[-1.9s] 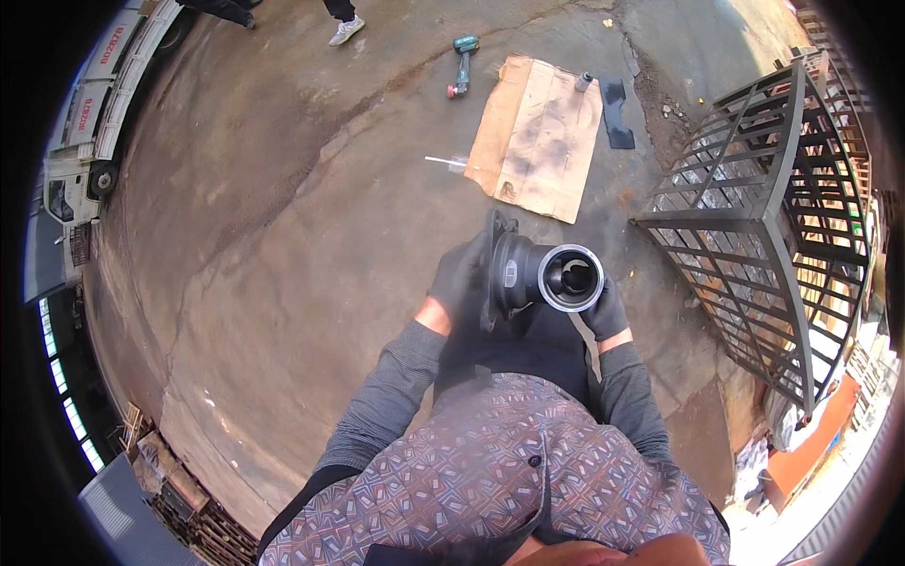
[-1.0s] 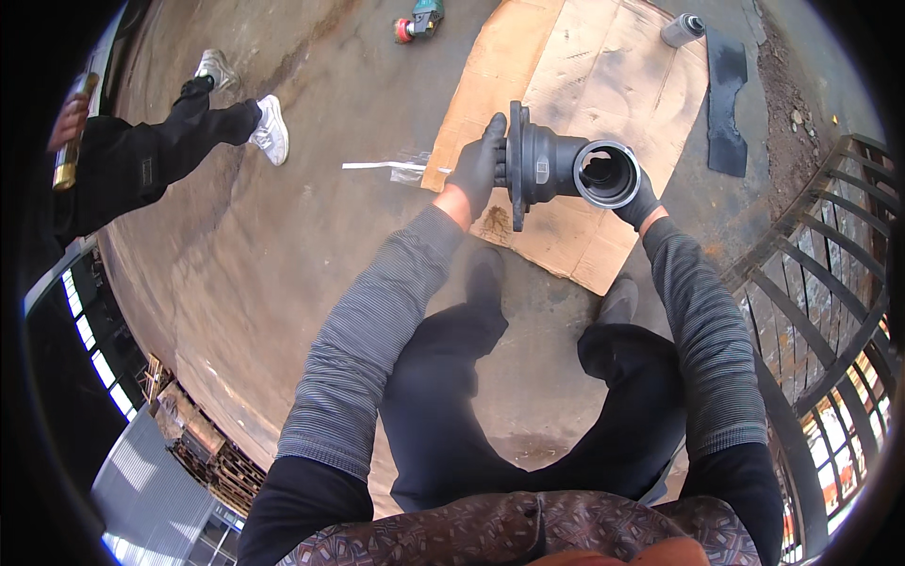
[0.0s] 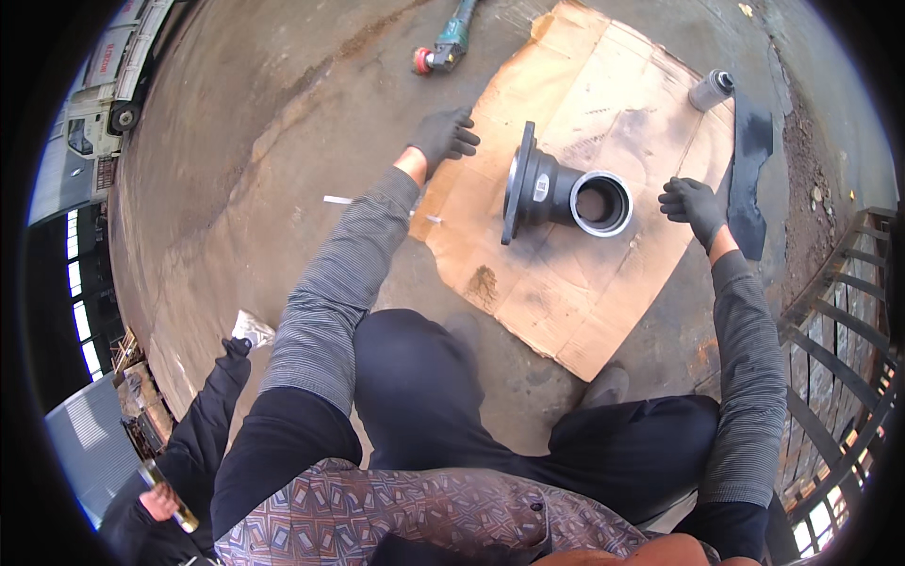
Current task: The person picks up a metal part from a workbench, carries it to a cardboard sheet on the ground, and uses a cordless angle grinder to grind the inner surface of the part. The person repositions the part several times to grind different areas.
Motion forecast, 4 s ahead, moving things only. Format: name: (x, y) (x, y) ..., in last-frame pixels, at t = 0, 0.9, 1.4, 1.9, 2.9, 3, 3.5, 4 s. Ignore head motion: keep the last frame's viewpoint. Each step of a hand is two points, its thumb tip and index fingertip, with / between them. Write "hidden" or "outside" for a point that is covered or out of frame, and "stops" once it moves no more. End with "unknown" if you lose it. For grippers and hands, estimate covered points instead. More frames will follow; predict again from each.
teal cordless angle grinder: (452, 34) (452, 34) (452, 34) (452, 34) (468, 25) (468, 27) (434, 17) (490, 50)
left hand: (470, 105)/(475, 127) (514, 242)/(491, 251) (411, 235)/(410, 241) (368, 393)/(360, 333) (404, 153)/(403, 152) (405, 159)/(404, 157) (398, 154)/(397, 154) (330, 142)/(337, 150)
right hand: (672, 177)/(665, 188) (664, 198)/(654, 182) (541, 295)/(550, 294) (568, 113)/(558, 93) (496, 10)/(473, 5) (490, 11)/(470, 8) (474, 24)/(465, 9) (657, 69)/(627, 68)

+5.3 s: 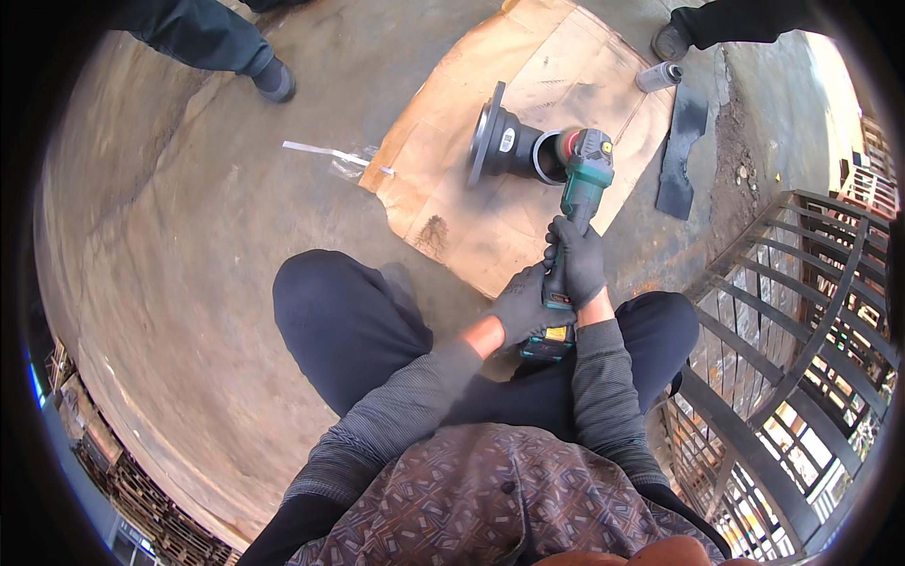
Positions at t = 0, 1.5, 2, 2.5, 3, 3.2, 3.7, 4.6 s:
teal cordless angle grinder: (575, 226) (591, 269) (608, 259) (605, 238) (593, 257) (594, 258) (588, 251) (657, 257)
left hand: (569, 314)/(560, 285) (569, 348)/(556, 318) (575, 336)/(560, 305) (579, 318)/(564, 285) (575, 325)/(558, 290) (575, 322)/(556, 286) (571, 313)/(555, 282) (595, 335)/(574, 281)
right hand: (558, 219)/(554, 226) (543, 263)/(543, 268) (565, 248)/(563, 252) (560, 224)/(559, 230) (548, 234)/(547, 239) (546, 232)/(546, 238) (540, 229)/(540, 235) (585, 232)/(579, 229)

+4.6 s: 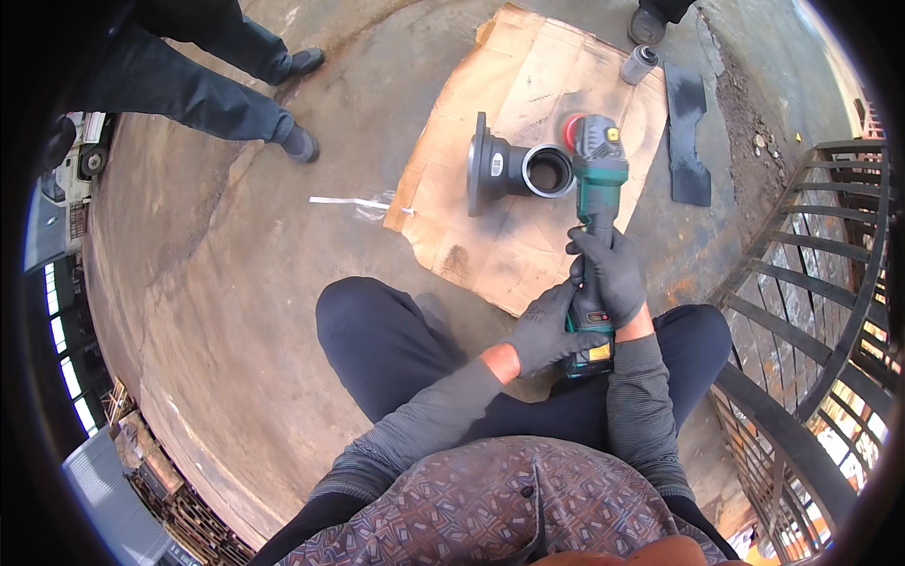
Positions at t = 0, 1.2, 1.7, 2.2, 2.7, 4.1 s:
black flanged metal housing: (512, 168) (483, 150) (483, 165) (571, 199) (551, 188) (523, 172)
teal cordless angle grinder: (595, 229) (739, 223) (716, 217) (710, 212) (674, 205) (527, 217)
left hand: (605, 337)/(584, 287) (557, 148)/(526, 162) (473, 93)/(494, 132) (537, 123)/(573, 164) (479, 101)/(514, 138) (523, 248)/(522, 237)
right hand: (578, 233)/(577, 233) (751, 207)/(730, 182) (730, 195)/(705, 175) (723, 194)/(701, 171) (675, 193)/(655, 181) (505, 220)/(514, 226)

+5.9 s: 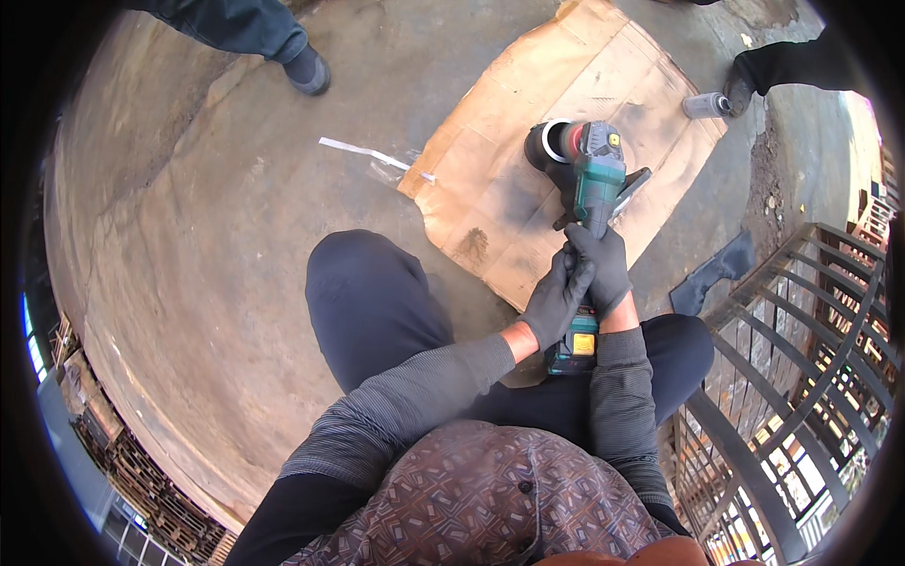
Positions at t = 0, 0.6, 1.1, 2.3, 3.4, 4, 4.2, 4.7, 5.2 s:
black flanged metal housing: (568, 175) (568, 175) (568, 175) (592, 192) (592, 145) (607, 139) (588, 106) (591, 113) (595, 114)
teal cordless angle grinder: (590, 229) (562, 231) (583, 217) (747, 325) (748, 298) (713, 285) (719, 282) (709, 270) (681, 273)
left hand: (590, 266)/(573, 248) (562, 270)/(561, 260) (578, 248)/(569, 235) (621, 183)/(598, 130) (589, 114)/(596, 101) (619, 104)/(623, 94) (579, 98)/(576, 71) (563, 110)/(544, 91) (567, 106)/(551, 93)
right hand: (570, 230)/(569, 236) (545, 237)/(551, 243) (562, 214)/(561, 225) (786, 306)/(776, 277) (763, 285)/(744, 263) (713, 284)/(693, 266) (715, 280)/(698, 266) (705, 263)/(689, 257) (669, 270)/(661, 270)

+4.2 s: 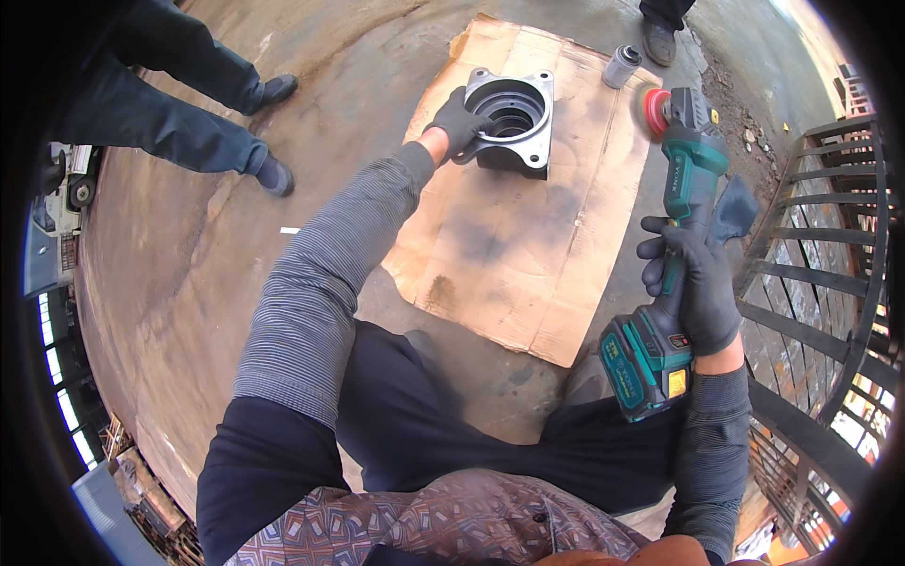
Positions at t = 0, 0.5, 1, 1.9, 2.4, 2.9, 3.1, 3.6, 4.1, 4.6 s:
black flanged metal housing: (508, 125) (512, 129) (516, 128) (519, 129) (520, 131) (521, 132) (520, 133) (519, 134) (520, 138) (518, 141)
teal cordless angle grinder: (682, 229) (669, 222) (638, 241) (617, 253) (614, 253) (619, 249) (617, 247) (618, 243) (618, 230) (615, 212)
left hand: (492, 120)/(484, 97) (479, 137)/(462, 128) (482, 132)/(470, 127) (485, 135)/(472, 128) (485, 134)/(471, 127) (485, 135)/(469, 126) (485, 136)/(470, 127) (483, 138)/(469, 129) stops
right hand: (672, 228)/(652, 224) (657, 216)/(643, 221) (618, 243)/(618, 249) (596, 259)/(604, 263) (595, 262)/(601, 265) (597, 256)/(604, 261) (597, 256)/(604, 261) (595, 249)/(602, 255) (596, 236)/(605, 242) (593, 213)/(599, 221)

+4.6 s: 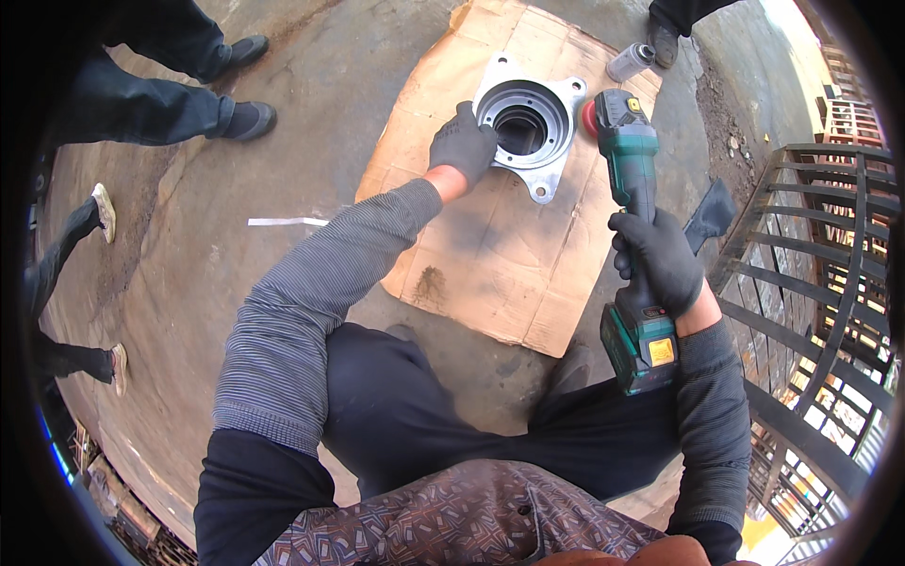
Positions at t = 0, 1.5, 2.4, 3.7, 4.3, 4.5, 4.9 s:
black flanged metal housing: (522, 127) (521, 131) (545, 109) stops
teal cordless angle grinder: (635, 219) (623, 180) (707, 267) (663, 253) (659, 225) stops
left hand: (485, 127)/(468, 114) (482, 129)/(467, 114) (536, 74)/(531, 54) (549, 149)/(548, 137) (549, 152)/(546, 140) stops
right hand: (617, 219)/(616, 224) (602, 179)/(604, 183) (694, 260)/(677, 257) (652, 252)/(647, 254) (645, 218)/(639, 225) (649, 213)/(642, 218) (650, 222)/(644, 228)

